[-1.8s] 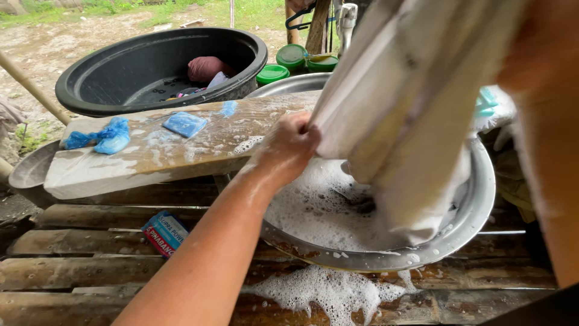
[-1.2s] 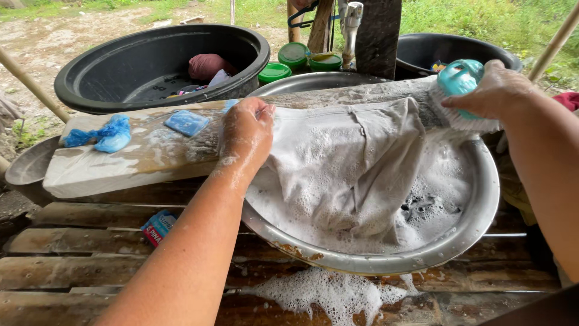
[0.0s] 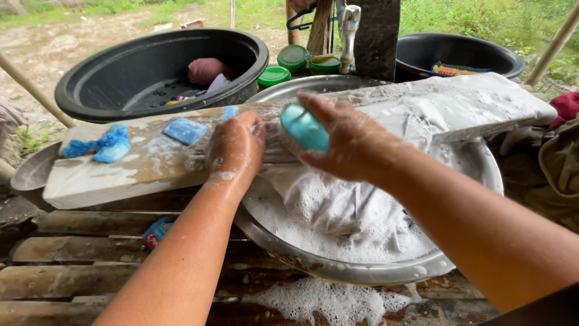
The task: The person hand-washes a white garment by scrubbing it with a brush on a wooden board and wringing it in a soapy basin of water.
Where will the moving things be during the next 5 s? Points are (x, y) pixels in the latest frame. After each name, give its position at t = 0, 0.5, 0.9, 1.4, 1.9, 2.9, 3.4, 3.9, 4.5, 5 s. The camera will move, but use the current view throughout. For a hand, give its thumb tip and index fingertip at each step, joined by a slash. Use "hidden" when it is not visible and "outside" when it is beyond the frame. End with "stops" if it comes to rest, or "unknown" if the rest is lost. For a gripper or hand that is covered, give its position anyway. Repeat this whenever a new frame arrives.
white garment: (348, 190) (352, 170) (402, 160) (357, 171) (365, 179) (349, 148) (388, 187) (398, 174) (384, 203) (408, 158)
teal scrub brush: (304, 129) (402, 76) (576, 36) (301, 104) (292, 130) (489, 110) stops
left hand: (267, 123)/(261, 127) (339, 72)/(344, 80) (316, 211)/(300, 198) (259, 111)/(257, 117) (256, 121)/(259, 124) (346, 123)/(376, 131) (432, 183)/(398, 128) (343, 80)/(367, 98) (404, 124)/(404, 138) (337, 122)/(357, 140)
right hand: (324, 139)/(318, 99) (427, 83)/(379, 80) (484, 59)/(503, 42) (301, 106)/(302, 91) (300, 128)/(300, 103) (332, 123)/(347, 121) (384, 123)/(376, 111) (407, 87)/(412, 70) (381, 121)/(383, 128) (438, 67)/(462, 30)

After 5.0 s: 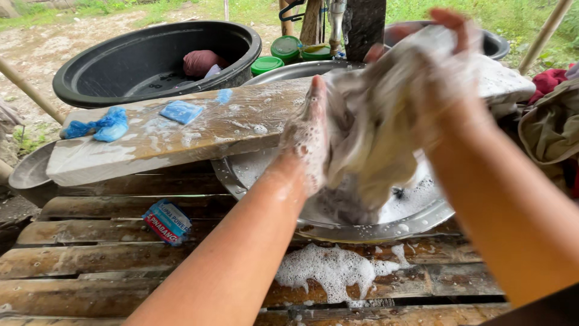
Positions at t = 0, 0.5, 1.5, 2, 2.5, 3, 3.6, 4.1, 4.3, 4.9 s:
white garment: (380, 127) (345, 186) (354, 165) (375, 154) (327, 114) (337, 156) (355, 157) (350, 150) (328, 186) (352, 173)
left hand: (317, 98)/(335, 114) (374, 130)/(358, 103) (352, 92)/(359, 105) (387, 108)/(381, 109) outside/(252, 1) (337, 98)/(365, 103) (334, 105)/(317, 123) (310, 81)/(332, 115) (342, 106)/(352, 128) (366, 122)/(372, 122)
right hand: (398, 39)/(419, 7) (344, 87)/(342, 111) (344, 78)/(339, 94) (395, 8)/(397, 18) (378, 124)/(367, 118) (346, 108)/(331, 104) (358, 70)/(352, 101) (366, 81)/(374, 76) (319, 115)/(328, 108) (343, 62)/(347, 43)

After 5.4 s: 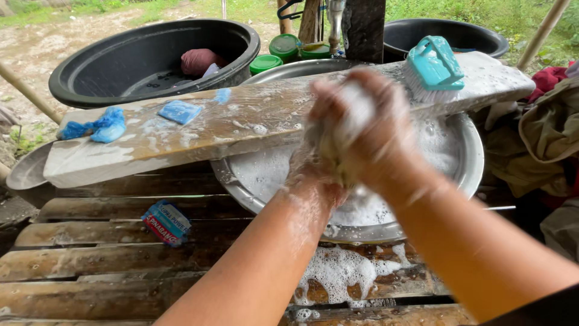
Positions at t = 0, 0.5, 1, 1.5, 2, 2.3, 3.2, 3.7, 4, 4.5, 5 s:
white garment: (344, 131) (361, 150) (374, 137) (342, 159) (339, 108) (339, 151) (350, 155) (323, 159) (354, 183) (345, 182) (348, 185)
left hand: (311, 95)/(360, 105) (339, 91)/(366, 114) (331, 74)/(360, 87) (375, 105)/(386, 116) (300, 39)/(324, 38) (307, 100)/(320, 87) (299, 56)/(354, 81) (348, 101)/(359, 116) (378, 124)/(381, 136) (310, 165)/(302, 164) (337, 176)/(335, 180)
right hand: (319, 104)/(335, 117) (341, 100)/(349, 88) (412, 23)/(393, 29) (339, 88)/(345, 102) (368, 55)/(351, 60) (325, 116)/(331, 92) (395, 48)/(385, 58) (301, 143)/(315, 123) (332, 115)/(335, 102) (385, 189)/(363, 172) (363, 208)/(350, 195)

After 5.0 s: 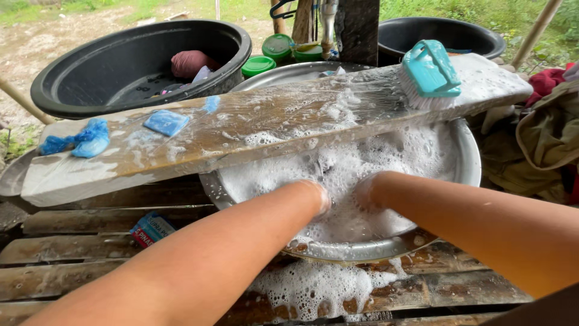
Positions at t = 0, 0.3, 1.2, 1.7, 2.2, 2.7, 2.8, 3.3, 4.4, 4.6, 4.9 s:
white garment: (344, 195) (347, 169) (362, 184) (370, 135) (349, 172) (343, 120) (360, 126) (356, 163) (356, 158) (340, 178) (370, 168)
left hand: (333, 184)/(330, 188) (348, 160)/(352, 165) (368, 106)/(369, 124) (352, 75)/(352, 85) (384, 122)/(359, 127) (287, 14)/(324, 30) (301, 52)/(329, 68) (362, 95)/(360, 100) (331, 105)/(370, 127) (373, 98)/(382, 112) (342, 164)/(338, 166)
right hand: (359, 221)/(346, 205) (363, 162)/(355, 132) (360, 88)/(352, 102) (375, 23)/(367, 37) (351, 56)/(358, 102) (342, 98)/(339, 98) (358, 64)/(347, 76) (367, 44)/(358, 84) (352, 92)/(346, 111) (349, 104)/(349, 100) (392, 164)/(384, 151)

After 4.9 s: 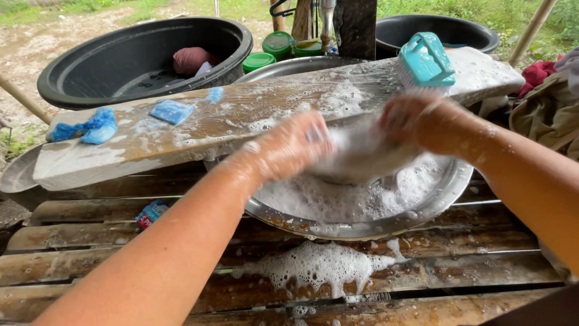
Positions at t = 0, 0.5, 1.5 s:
white garment: (362, 154) (344, 193) (362, 117)
left hand: (335, 149)/(332, 152) (324, 192)/(329, 195) (309, 133)/(315, 144)
right hand: (382, 150)/(375, 139) (376, 198)/(372, 191) (371, 119)/(360, 104)

